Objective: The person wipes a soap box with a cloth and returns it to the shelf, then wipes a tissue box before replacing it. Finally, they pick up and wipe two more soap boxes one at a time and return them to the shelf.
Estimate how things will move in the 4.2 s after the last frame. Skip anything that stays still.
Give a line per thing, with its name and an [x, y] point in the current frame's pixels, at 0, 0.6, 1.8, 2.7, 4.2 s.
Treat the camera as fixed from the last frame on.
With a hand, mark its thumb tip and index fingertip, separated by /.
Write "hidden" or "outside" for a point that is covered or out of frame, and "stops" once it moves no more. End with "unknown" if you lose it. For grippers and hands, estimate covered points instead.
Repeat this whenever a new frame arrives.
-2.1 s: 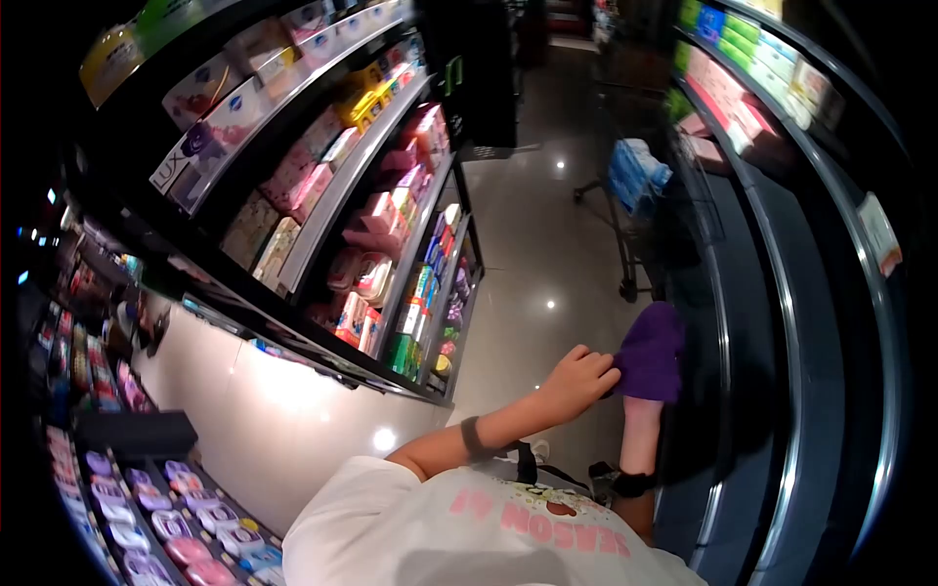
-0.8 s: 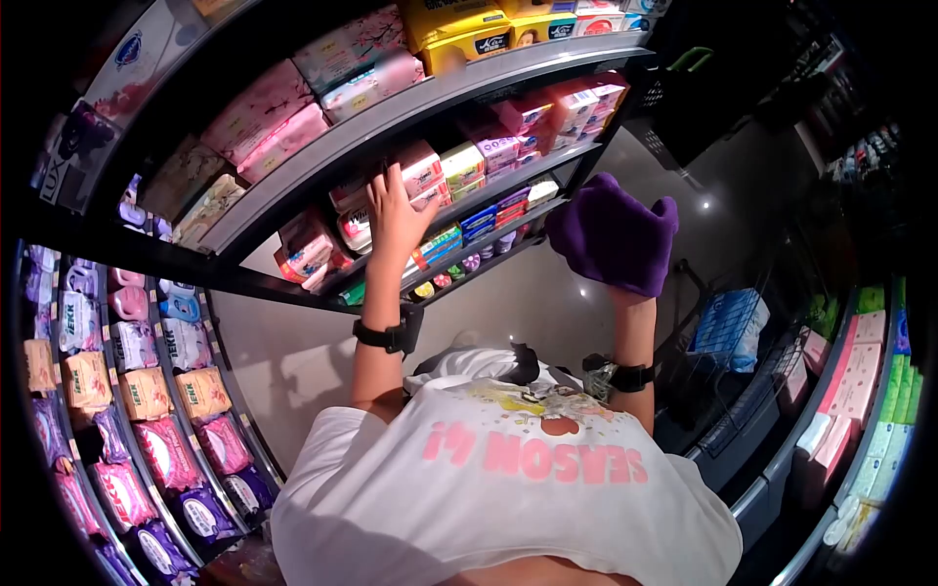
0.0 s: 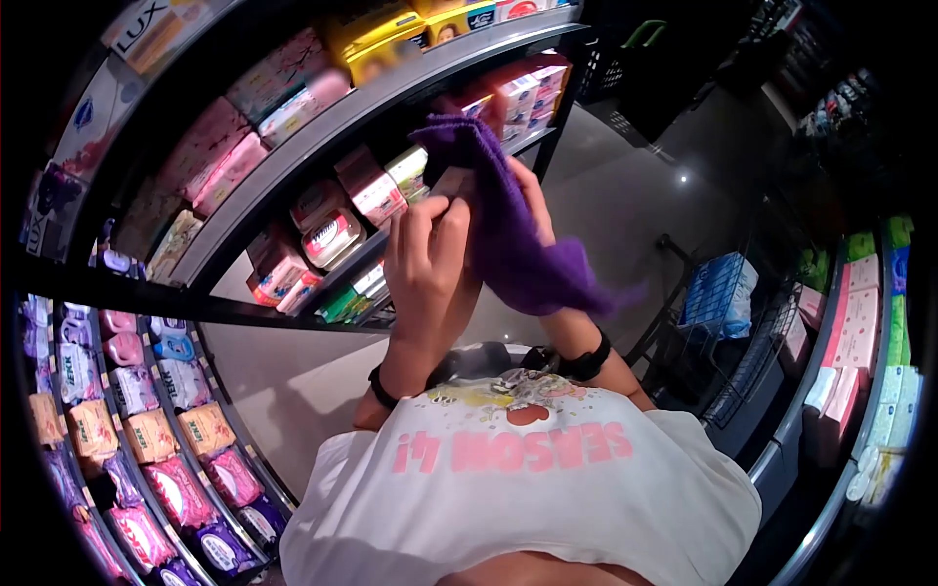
purple cloth: [516, 234] [570, 237] [552, 262] [562, 261] [590, 264]
pink OMO soap box: [454, 190] [527, 247] [505, 244] [535, 250] [558, 274]
left hand: [460, 231]/[466, 204] [519, 273]/[490, 216] [510, 261]/[475, 217] [526, 269]/[508, 223] [550, 328]/[513, 201]
right hand: [471, 231]/[489, 158] [547, 230]/[546, 203] [544, 257]/[533, 223] [554, 252]/[553, 212] [598, 263]/[579, 237]

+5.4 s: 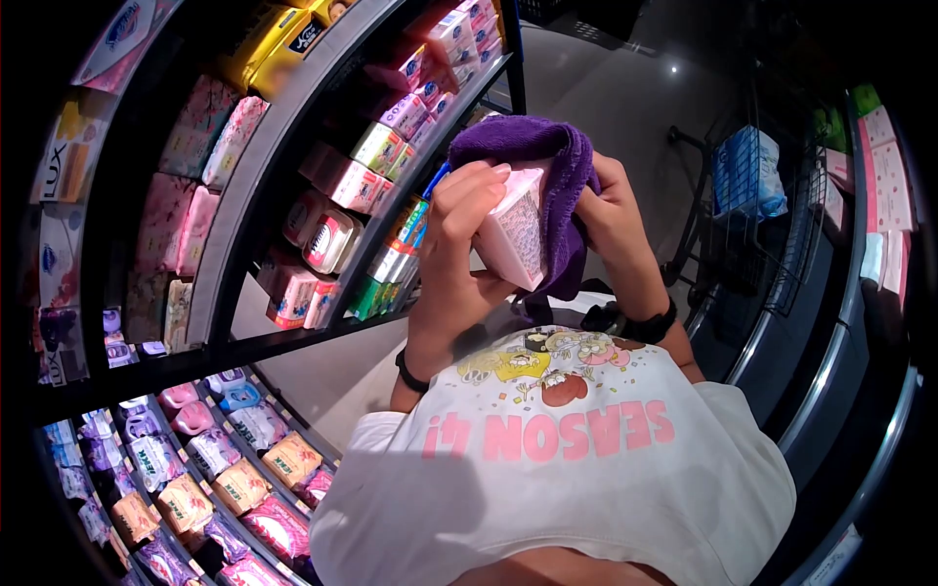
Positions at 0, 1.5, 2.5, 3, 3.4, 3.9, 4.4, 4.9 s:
purple cloth: [557, 179] [569, 180] [564, 160] [567, 152] [584, 149] [609, 144] [606, 160] [609, 180]
pink OMO soap box: [513, 223] [544, 261] [525, 239] [523, 222] [523, 216] [519, 150] [514, 186] [510, 207]
left hand: [538, 248]/[504, 188] [557, 276]/[520, 194] [543, 261]/[488, 174] [556, 285]/[488, 147] [549, 277]/[486, 129] [548, 292]/[466, 121] [557, 277]/[467, 130] [535, 304]/[458, 140]
right hand: [551, 188]/[530, 158] [582, 228]/[542, 176] [566, 196]/[535, 147] [555, 209]/[527, 148] [563, 185]/[547, 126] [531, 221]/[589, 122] [546, 222]/[565, 168] [551, 225]/[560, 162]

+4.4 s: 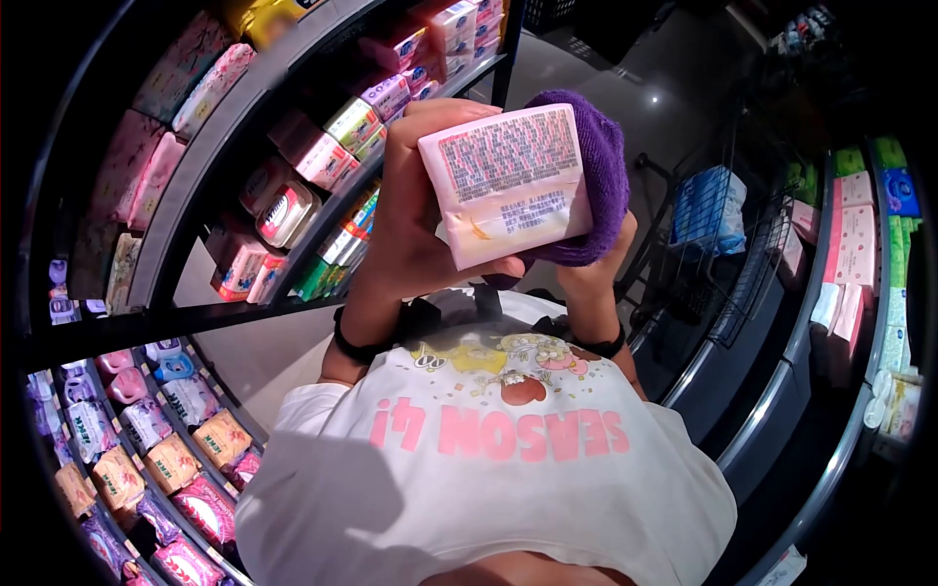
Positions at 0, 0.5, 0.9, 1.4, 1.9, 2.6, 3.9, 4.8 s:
purple cloth: [601, 176] [597, 195] [594, 204] [592, 215] [597, 216] [604, 203] [589, 187] [594, 193]
pink OMO soap box: [507, 185] [496, 205] [508, 223] [506, 224] [508, 235] [518, 239] [500, 209] [514, 200]
left hand: [538, 284]/[480, 118] [508, 307]/[465, 126] [514, 312]/[489, 136] [514, 314]/[478, 132] [502, 326]/[494, 153] [512, 328]/[505, 154] [530, 259]/[492, 137] [536, 247]/[496, 132]
right hand: [528, 226]/[558, 176] [530, 230]/[550, 169] [529, 297]/[565, 165] [531, 299]/[565, 170] [532, 262]/[556, 156] [550, 239]/[571, 158] [557, 207]/[562, 144] [588, 192]/[572, 147]

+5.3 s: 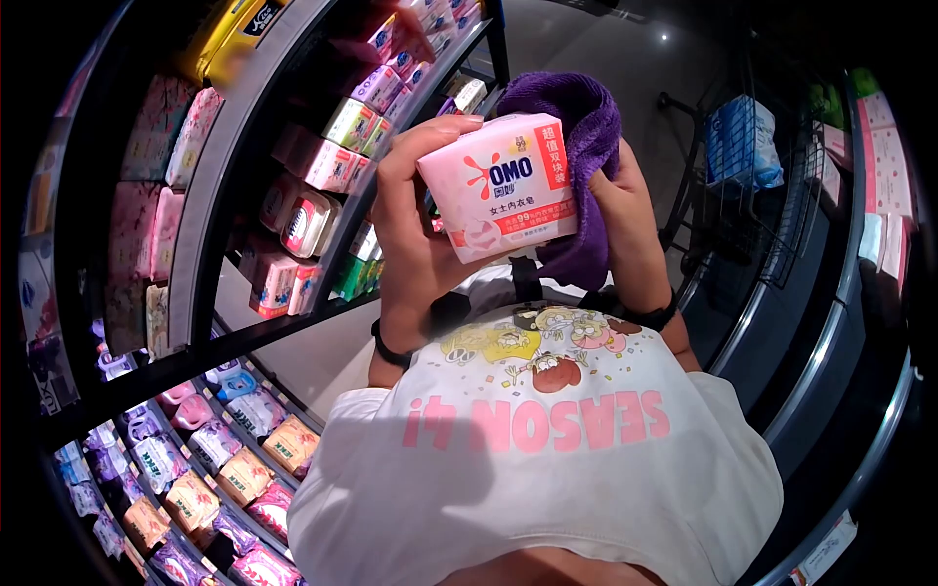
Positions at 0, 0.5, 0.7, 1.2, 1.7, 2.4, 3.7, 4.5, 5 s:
purple cloth: [589, 158] [586, 164] [589, 165] [580, 162] [463, 186] [417, 158] [715, 73] outside outside
pink OMO soap box: [500, 188] [497, 200] [498, 197] [502, 192] [408, 184] [299, 170] hidden hidden hidden
left hand: [546, 243]/[448, 129] [548, 261]/[446, 135] [548, 259]/[437, 118] [532, 238]/[511, 134] [430, 201]/[390, 150] [304, 181]/[278, 173] [685, 62]/[688, 60] outside outside
right hand: [576, 169]/[556, 99] [571, 178]/[553, 105] [570, 182]/[566, 103] [547, 184]/[545, 100] [430, 174]/[426, 133] [402, 117]/[391, 103] [732, 70]/[746, 56] [728, 12]/[716, 13] outside

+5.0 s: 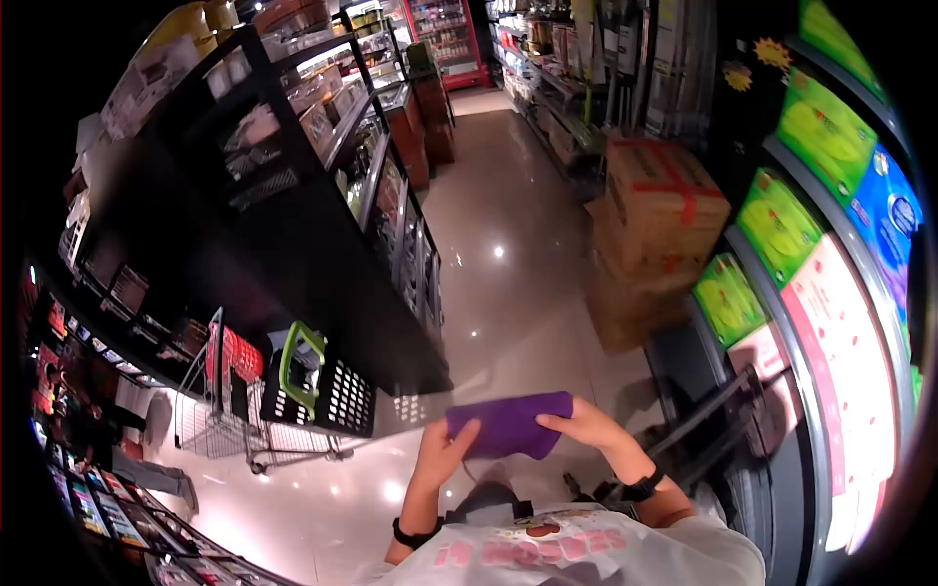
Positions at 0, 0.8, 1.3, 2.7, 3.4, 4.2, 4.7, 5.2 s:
purple cloth: [507, 423] [490, 145] [442, 129] [404, 131] [401, 132] [392, 116] [397, 109] [368, 74]
left hand: [474, 422]/[480, 420] [465, 151]/[465, 148] [431, 131]/[420, 125] [422, 37]/[418, 40] [430, 37]/[427, 43] [347, 87]/[340, 71] [336, 84]/[324, 70] [340, 83]/[331, 67]
right hand: [538, 421]/[529, 414] [514, 140]/[511, 139] [457, 120]/[445, 129] [404, 124]/[397, 133] [400, 126]/[393, 133] [393, 108]/[383, 117] [399, 102]/[390, 110] [365, 62]/[357, 69]

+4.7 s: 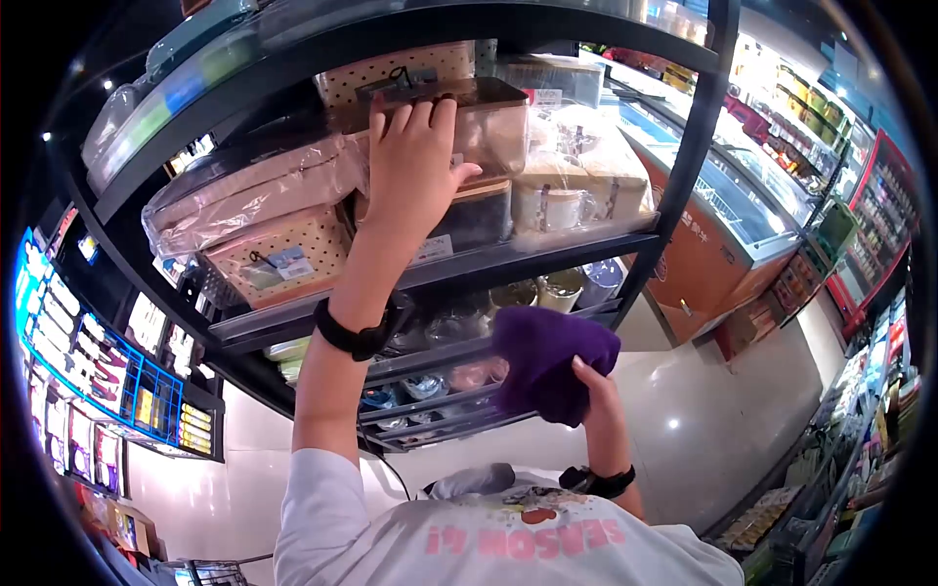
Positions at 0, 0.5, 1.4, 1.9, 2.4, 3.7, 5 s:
purple cloth: [553, 362] [604, 216] [539, 208] [658, 220] [668, 315] [591, 407] [555, 439]
clear tissue box with wooden lid: [447, 139] [442, 134] [452, 140] [547, 310] [523, 342] [499, 351] [484, 367]
left hand: [473, 166]/[450, 102] [477, 175]/[461, 111] [438, 208]/[355, 162] [466, 384]/[436, 287] [461, 426]/[421, 351] unknown
right hand: [570, 359]/[558, 337] [637, 173]/[605, 169] [551, 140]/[537, 135] [657, 389]/[644, 322] [630, 383]/[643, 294] [567, 415]/[601, 306] [541, 453]/[543, 349]

